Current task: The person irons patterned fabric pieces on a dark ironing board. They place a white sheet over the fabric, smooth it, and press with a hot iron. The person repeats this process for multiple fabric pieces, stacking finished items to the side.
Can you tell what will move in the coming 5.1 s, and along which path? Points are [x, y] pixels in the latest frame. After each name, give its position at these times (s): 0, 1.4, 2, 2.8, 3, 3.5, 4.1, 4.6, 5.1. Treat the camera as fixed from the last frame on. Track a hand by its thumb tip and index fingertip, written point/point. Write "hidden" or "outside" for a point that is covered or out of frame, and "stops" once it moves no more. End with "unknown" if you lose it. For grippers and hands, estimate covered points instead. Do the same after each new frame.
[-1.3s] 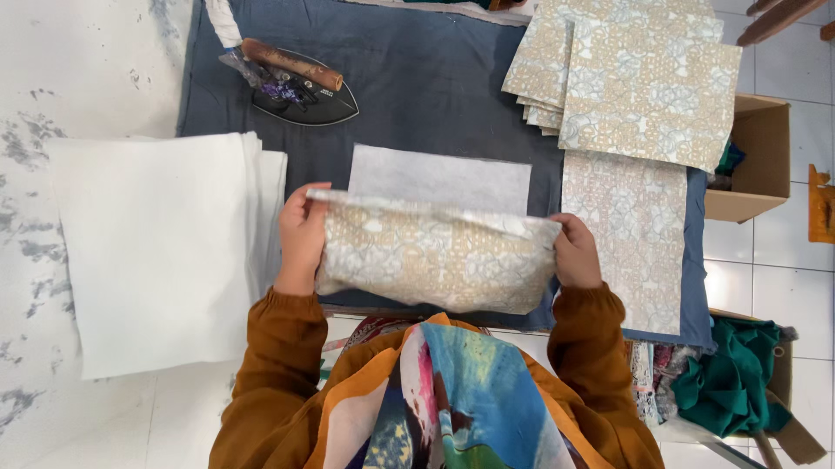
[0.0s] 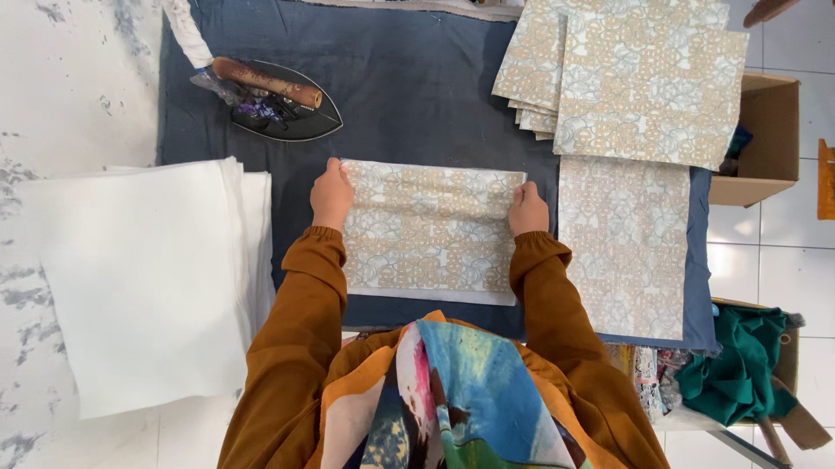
beige patterned fabric piece: [428, 228] [429, 231] [425, 237] [418, 245] [418, 245] [419, 245] [425, 240] stops
left hand: [344, 167]/[339, 166] [345, 167]/[333, 173] [347, 296]/[351, 289] [332, 301]/[337, 299] [329, 305]/[333, 301] [330, 308]/[333, 303] [414, 244]/[407, 211] [431, 222]/[425, 189] [415, 217]/[405, 186]
right hand: [518, 187]/[522, 192] [519, 185]/[528, 197] [510, 301]/[510, 293] [514, 308]/[510, 305] [510, 313]/[506, 309] [509, 314]/[502, 306] [462, 236]/[464, 210] [442, 230]/[442, 204] [480, 223]/[500, 193]

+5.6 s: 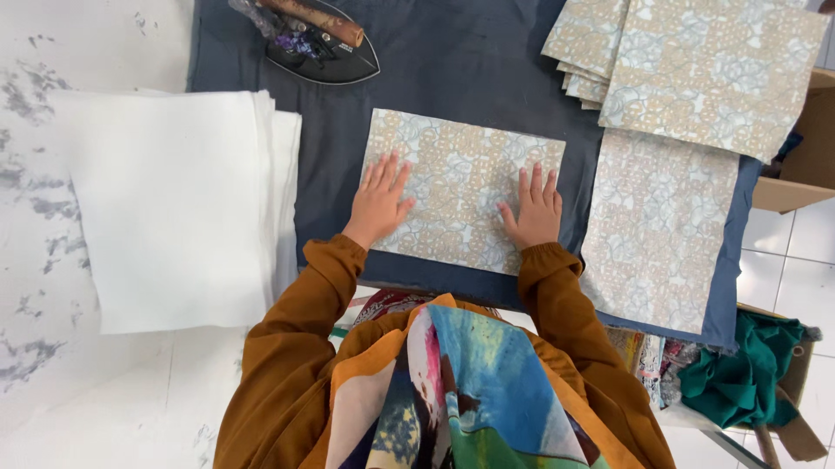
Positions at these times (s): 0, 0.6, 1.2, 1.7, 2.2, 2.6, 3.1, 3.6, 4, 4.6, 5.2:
black iron with wooden handle: [327, 67] [338, 22] [351, 45] [421, 183] [396, 108] [407, 142] [353, 220] [446, 208] [507, 120] [449, 224] [524, 176]
left hand: [408, 197]/[400, 162] [335, 36]/[338, 18] [355, 49]/[337, 23] [445, 211]/[454, 164] [405, 129]/[414, 106] [419, 184]/[436, 152] [360, 247]/[371, 237] [440, 232]/[450, 211] [457, 124]/[467, 111] [429, 257]/[436, 246] [470, 213]/[482, 183]
right hand: [502, 207]/[524, 174] [506, 218]/[527, 186] [524, 207]/[532, 181] [520, 205]/[531, 177] [520, 204]/[530, 176] [525, 203]/[528, 178] [525, 199]/[529, 174] [507, 274]/[503, 255] [503, 280]/[500, 260] [520, 200]/[532, 171] [507, 297]/[503, 275]

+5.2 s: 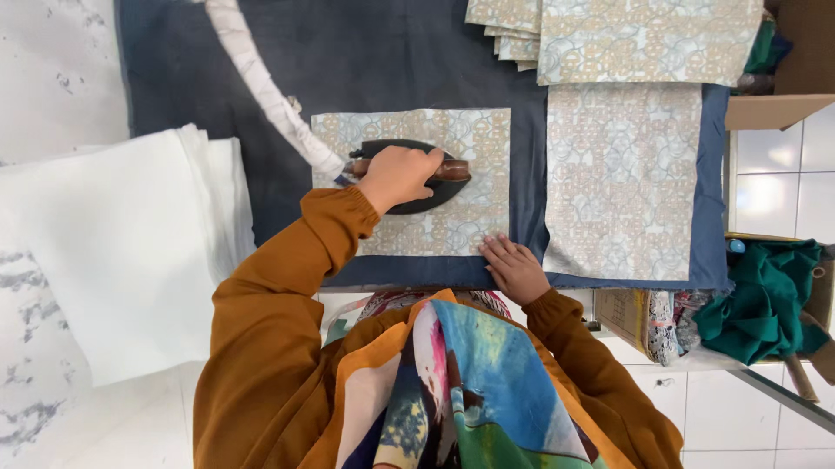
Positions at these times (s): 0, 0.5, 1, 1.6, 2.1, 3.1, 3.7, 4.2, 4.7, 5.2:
black iron with wooden handle: [410, 175] [491, 81] [458, 179] [433, 237] [302, 138] [468, 117] [436, 168] [434, 168] [441, 229] [391, 222]
left hand: [429, 191]/[435, 158] [517, 90]/[522, 48] [474, 201]/[478, 170] [446, 272]/[452, 227] [315, 129]/[294, 105] [485, 103]/[486, 86] [452, 200]/[457, 159] [449, 190]/[456, 160] [461, 251]/[462, 239] [418, 240]/[416, 220]
right hand: [491, 266]/[482, 245] [489, 269]/[482, 248] [567, 249]/[569, 228] [578, 246]/[580, 232] [487, 260]/[482, 247] [486, 263]/[480, 246] [510, 103]/[514, 96] [477, 98]/[488, 56] unknown

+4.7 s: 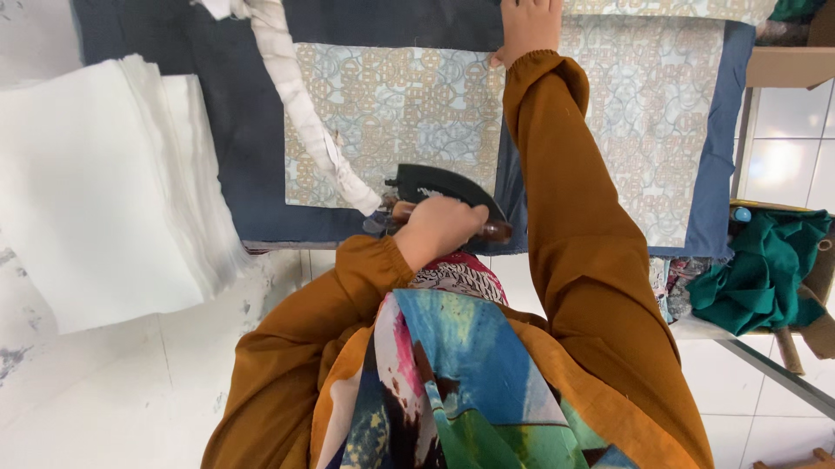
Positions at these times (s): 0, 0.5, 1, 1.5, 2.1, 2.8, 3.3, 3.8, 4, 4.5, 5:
beige patterned fabric piece: [394, 128] [394, 128] [394, 128] [394, 128] [394, 128] [394, 128] [394, 128] [441, 177] [482, 180] [680, 213] [692, 119]
white interfacing sheet: hidden hidden hidden hidden hidden hidden hidden hidden [434, 167] [680, 214] hidden
black iron with wooden handle: [446, 208] [394, 199] [269, 104] [250, 84] [232, 88] [196, 9] [202, 19] stops
left hand: [466, 232]/[469, 220] [421, 219]/[420, 198] [301, 118]/[282, 89] [299, 138]/[276, 109] [259, 87]/[254, 65] [221, 15]/outside [299, 132]/[263, 111] [371, 202]/[355, 190] [408, 233]/[403, 208] [324, 183]/[305, 170] [319, 194]/[298, 183]

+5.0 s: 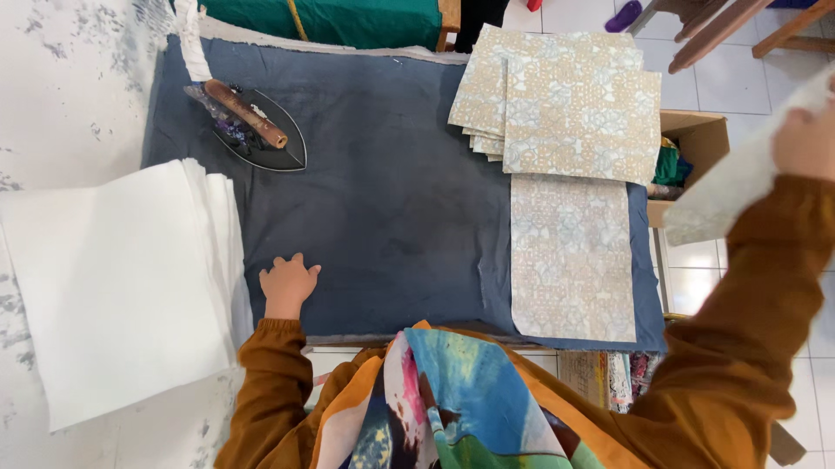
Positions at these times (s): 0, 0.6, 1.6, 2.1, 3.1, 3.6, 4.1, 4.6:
beige patterned fabric piece: [583, 201] [561, 116] stops
white interfacing sheet: [111, 293] [111, 293] [140, 300] [136, 305] [370, 274] [397, 266] [403, 234] [402, 238]
left hand: [317, 266]/[300, 260] [147, 350]/[93, 398] [235, 308]/[207, 310] [219, 317]/[216, 322] [336, 340]/[347, 334] [306, 229]/[300, 214] [320, 190]/[316, 188] [330, 262]/[307, 253]

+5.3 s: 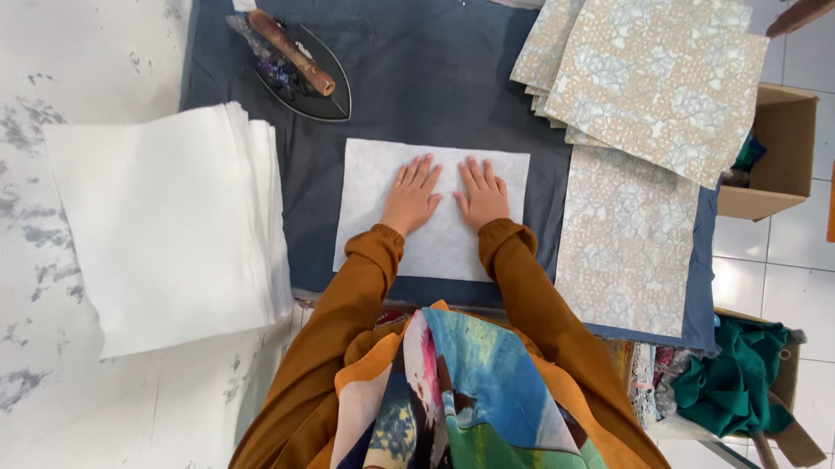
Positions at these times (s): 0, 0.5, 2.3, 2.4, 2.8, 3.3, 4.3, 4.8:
translucent adhesive web sheet: hidden hidden hidden outside [566, 261] [449, 317] [440, 240] [444, 208]
left hand: [439, 195]/[437, 163] [401, 210]/[390, 176] unknown
right hand: [456, 193]/[459, 166] [678, 261]/[702, 265] outside outside [546, 291]/[563, 275] [453, 326]/[456, 294] [526, 199]/[528, 192] [521, 177]/[518, 183]

